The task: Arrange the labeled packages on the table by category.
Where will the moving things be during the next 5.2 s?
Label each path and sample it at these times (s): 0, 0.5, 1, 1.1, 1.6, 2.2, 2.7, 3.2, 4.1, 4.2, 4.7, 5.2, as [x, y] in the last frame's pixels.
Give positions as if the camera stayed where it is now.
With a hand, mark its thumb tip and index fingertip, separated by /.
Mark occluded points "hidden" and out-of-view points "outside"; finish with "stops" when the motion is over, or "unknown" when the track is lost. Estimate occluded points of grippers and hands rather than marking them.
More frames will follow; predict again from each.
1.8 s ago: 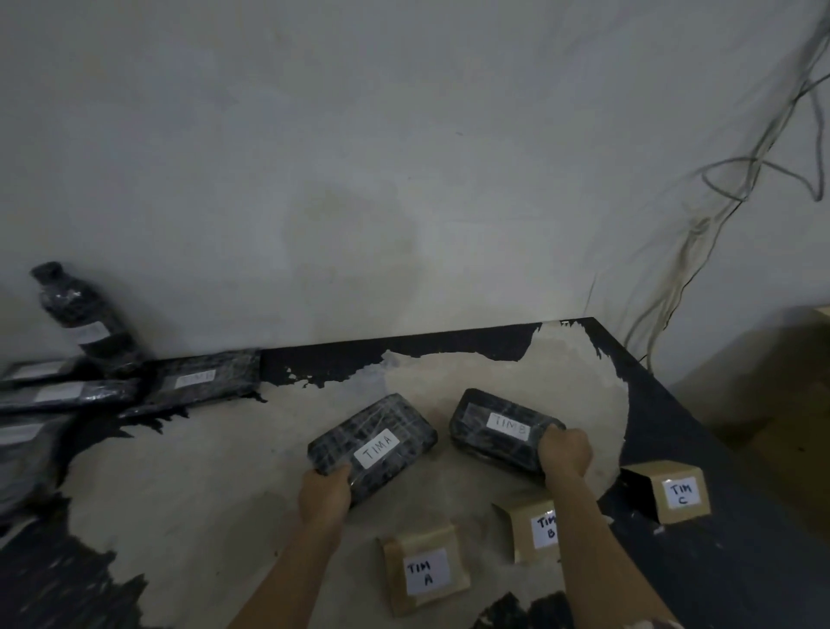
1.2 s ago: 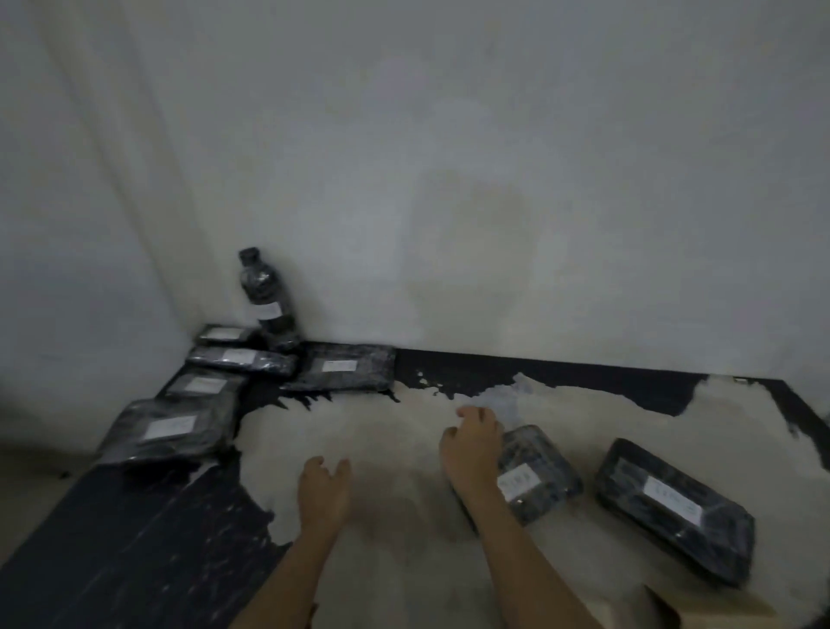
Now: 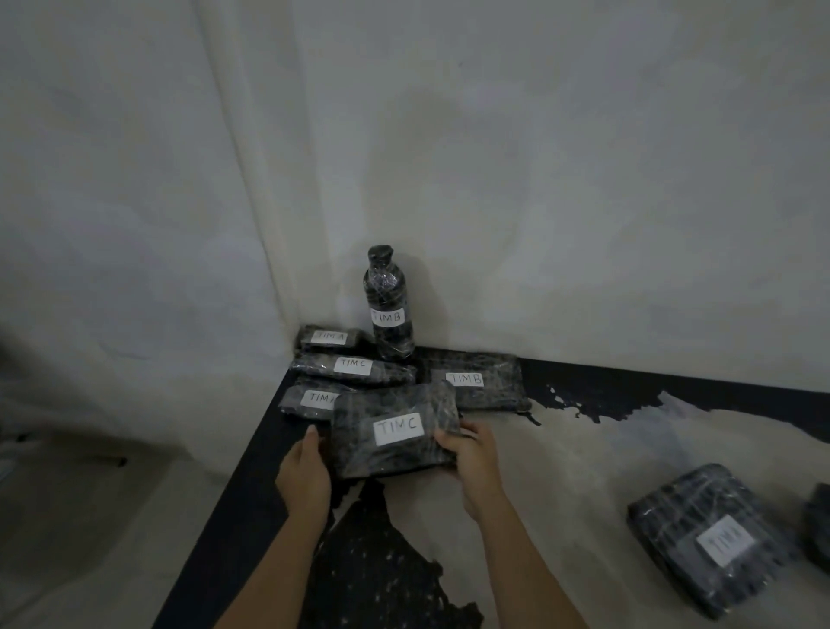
wide black package labeled TIM C: [394, 428] [436, 419] [462, 423] [477, 423] [645, 453] outside outside outside outside stops
medium black package labeled TIM A: [313, 399] [321, 401] [328, 408] [344, 418] [495, 436] [695, 486] [696, 513] [703, 518] [708, 525] stops
left hand: [310, 428]/[330, 440] [331, 408]/[326, 416] [347, 416]/[342, 418] [369, 430]/[359, 436] [530, 462]/[491, 439] [724, 506]/[655, 472] [712, 522]/[634, 521] [738, 526]/[647, 513] [461, 494]/[408, 478] [432, 479]/[382, 462] [346, 410]/[325, 384] [336, 384]/[335, 348]
right hand: [435, 433]/[450, 423] [470, 435]/[483, 425] [497, 442]/[510, 435] [512, 446]/[526, 439] [684, 485]/[688, 482] outside outside outside [552, 463]/[554, 433] [525, 443]/[531, 426] [491, 397]/[501, 408] [495, 410]/[509, 406]

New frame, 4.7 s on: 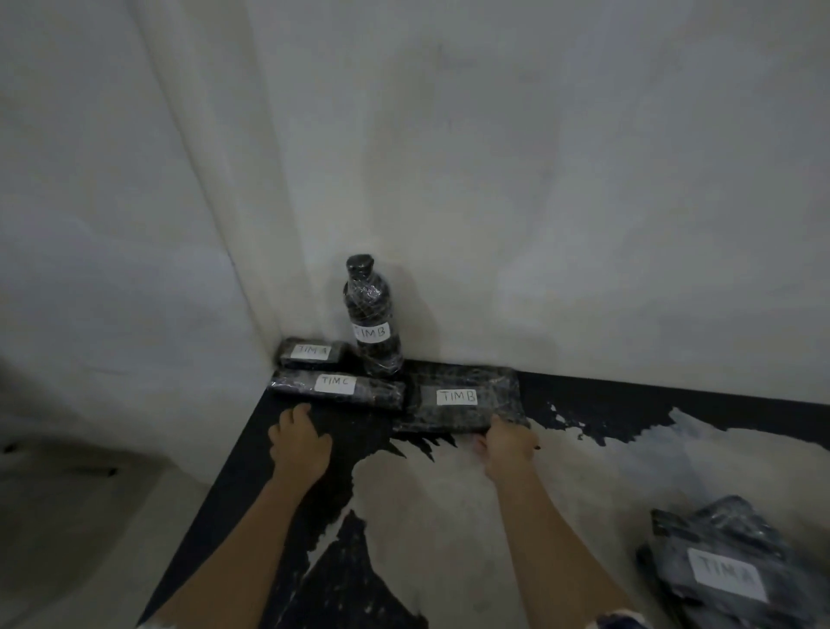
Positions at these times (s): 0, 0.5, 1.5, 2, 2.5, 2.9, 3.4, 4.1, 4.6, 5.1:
flat black package labeled TIM B: [460, 399] [463, 404] [634, 454] outside outside outside outside outside [813, 489] [813, 489]
long narrow black package labeled TIM C: [337, 388] [341, 396] [497, 388] [664, 426] [819, 449] outside outside outside stops
left hand: [326, 434]/[305, 405] [317, 404]/[317, 365] [506, 448]/[470, 413] [707, 500]/[647, 450] outside/[821, 474] outside outside outside [536, 483]/[520, 463] [329, 399]/[311, 371]
right hand: [486, 417]/[498, 427] [489, 432]/[506, 426] [683, 503]/[698, 494] outside outside outside outside outside [607, 476]/[590, 448] [421, 391]/[424, 372]

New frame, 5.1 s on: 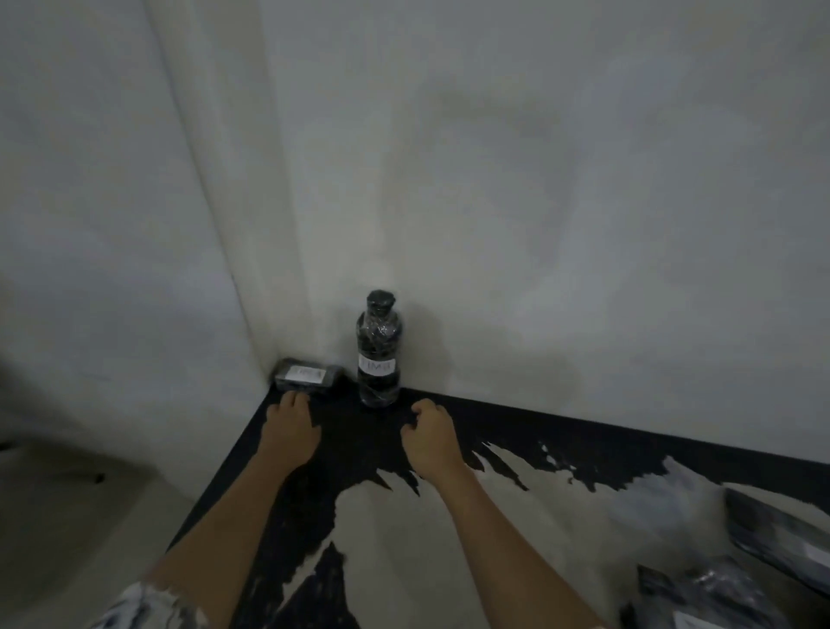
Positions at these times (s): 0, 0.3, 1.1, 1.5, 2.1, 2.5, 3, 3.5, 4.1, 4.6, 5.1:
large black package labeled TIM A: [720, 599] [720, 599] [720, 599] [720, 599] [720, 599] [720, 599] [720, 599] [720, 599] outside outside outside
medium black package labeled TIM A: [694, 615] [694, 615] [694, 615] [694, 615] [694, 615] [694, 615] [694, 615] [694, 615] outside outside outside
small black package labeled TIM A: [306, 376] [308, 374] [358, 402] [516, 459] [618, 528] [627, 529] [628, 536] stops
black wrapped bottle labeled TIM B: [379, 351] [378, 348] [441, 375] [603, 418] outside outside outside outside stops
left hand: [318, 423]/[302, 394] [300, 396]/[302, 355] [363, 422]/[339, 399] [515, 472]/[502, 468] [622, 526]/[600, 512] [646, 522]/[601, 487] [671, 549]/[623, 517] [629, 571]/[579, 559] [627, 573]/[598, 608] [595, 565]/[566, 564] [610, 552]/[581, 512]
right hand: [409, 422]/[414, 403] [374, 394]/[414, 360] [427, 407]/[446, 384] [580, 448]/[606, 432] outside outside outside [828, 557]/[824, 528] [784, 615]/[782, 624] outside/[736, 602] outside/[737, 590]

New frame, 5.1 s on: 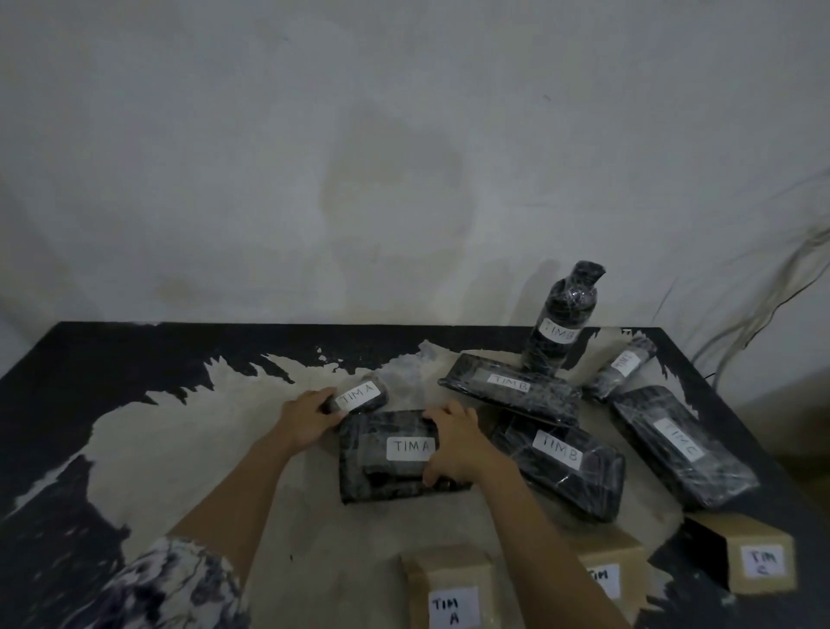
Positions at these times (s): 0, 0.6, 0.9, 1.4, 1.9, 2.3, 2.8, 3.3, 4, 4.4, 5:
large black package labeled TIM A: [399, 462] [399, 462] [399, 462] [399, 462] [408, 460] [400, 440] [392, 377] [389, 341] stops
medium black package labeled TIM A: [407, 449] [416, 421] [401, 447] [401, 459] [409, 456] [400, 436] [391, 367] [388, 328] stops
small black package labeled TIM A: [355, 397] [352, 392] [358, 368] [404, 437] [408, 437] [401, 418] [391, 352] [387, 313] stops
black wrapped bottle labeled TIM B: [563, 320] [563, 320] [563, 320] [563, 320] [563, 320] [563, 320] [563, 320] [563, 320] [563, 320] [564, 317] [527, 296]
left hand: [343, 410]/[333, 389] [341, 398]/[337, 393] [340, 372]/[338, 365] [371, 423]/[362, 420] [404, 507]/[370, 407] [388, 464]/[359, 396] [373, 394]/[363, 342] [371, 355]/[363, 304] [433, 398]/[419, 365] [482, 358]/[481, 338] [501, 337]/[505, 320]
right hand: [421, 481]/[426, 412] [424, 458]/[442, 397] [411, 486]/[422, 414] [421, 462]/[428, 406] [436, 488]/[449, 404] [428, 465]/[426, 398] [413, 398]/[415, 340] [404, 352]/[412, 304] [497, 371]/[505, 340] [537, 364]/[581, 353] [509, 337]/[527, 322]

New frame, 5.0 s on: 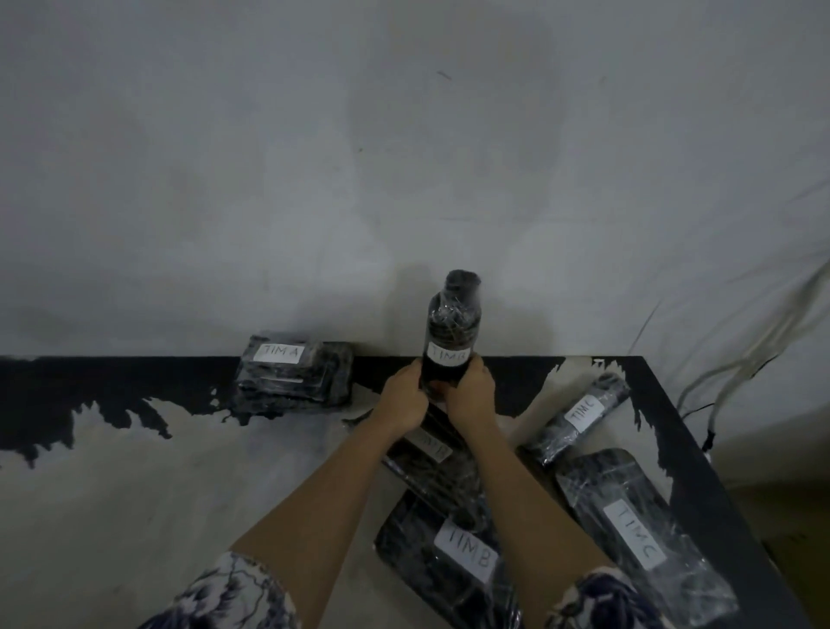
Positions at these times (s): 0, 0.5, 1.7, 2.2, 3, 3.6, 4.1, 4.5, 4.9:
rounded black package labeled TIM B: [447, 558] [447, 558] [466, 561] [447, 452] [431, 481] [411, 421] [409, 411] stops
flat black package labeled TIM B: [431, 454] [431, 454] [386, 464] [405, 494] [427, 524] [419, 454] [412, 445] stops
black wrapped bottle labeled TIM B: [451, 333] [409, 320] stops
left hand: [419, 384]/[432, 358] [385, 380]/[390, 357] [334, 472]/[334, 474] [340, 478]/[345, 500] [390, 478]/[360, 495] [378, 422]/[355, 438] [371, 416]/[361, 435] [364, 422]/[366, 448] [361, 426]/[344, 446]
right hand: [436, 380]/[463, 358] [409, 370]/[424, 353] [499, 534]/[521, 520] [477, 408]/[492, 383] [469, 451]/[498, 456] [457, 418]/[478, 420] [459, 412]/[478, 418] [460, 415]/[475, 415] [459, 413]/[488, 406]

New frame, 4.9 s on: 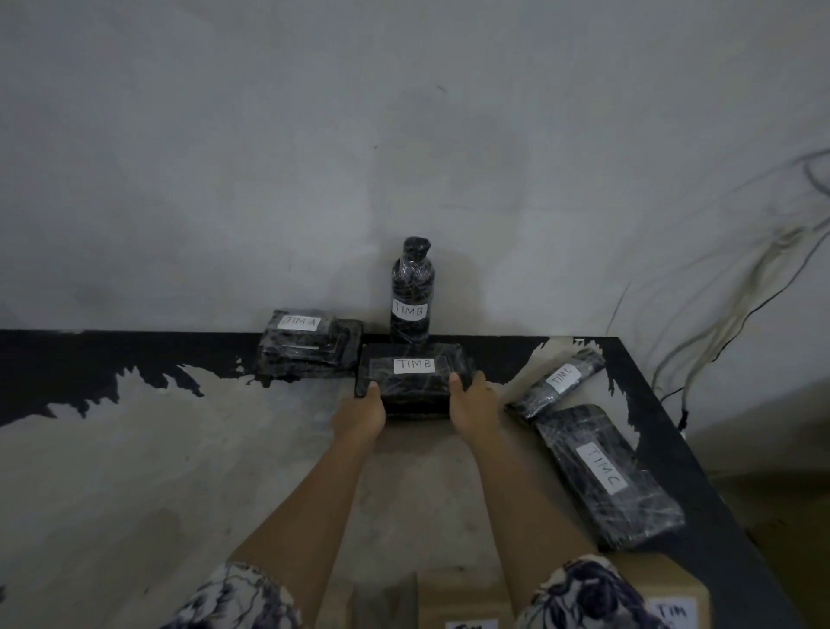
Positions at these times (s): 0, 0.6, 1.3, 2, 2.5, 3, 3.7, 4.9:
wide black package labeled TIM C: [608, 473] [607, 472] [579, 456] [577, 454] [575, 444] [584, 447] [563, 390] [554, 358]
long narrow black package labeled TIM C: [558, 381] [558, 381] [569, 386] [561, 383] [601, 371] [596, 427] [569, 372] [562, 333]
left hand: [371, 382]/[354, 404] [460, 428]/[413, 411] [506, 420]/[498, 420] [539, 405]/[510, 390] [558, 391]/[548, 381] [574, 428]/[566, 397] [536, 400]/[544, 354] [531, 368]/[531, 318]
right hand: [455, 372]/[480, 370] [545, 455]/[582, 435] [619, 504]/[591, 407] [616, 494]/[621, 405] [606, 482]/[657, 409] [601, 467]/[644, 404] [576, 410]/[614, 357] [567, 376]/[604, 323]

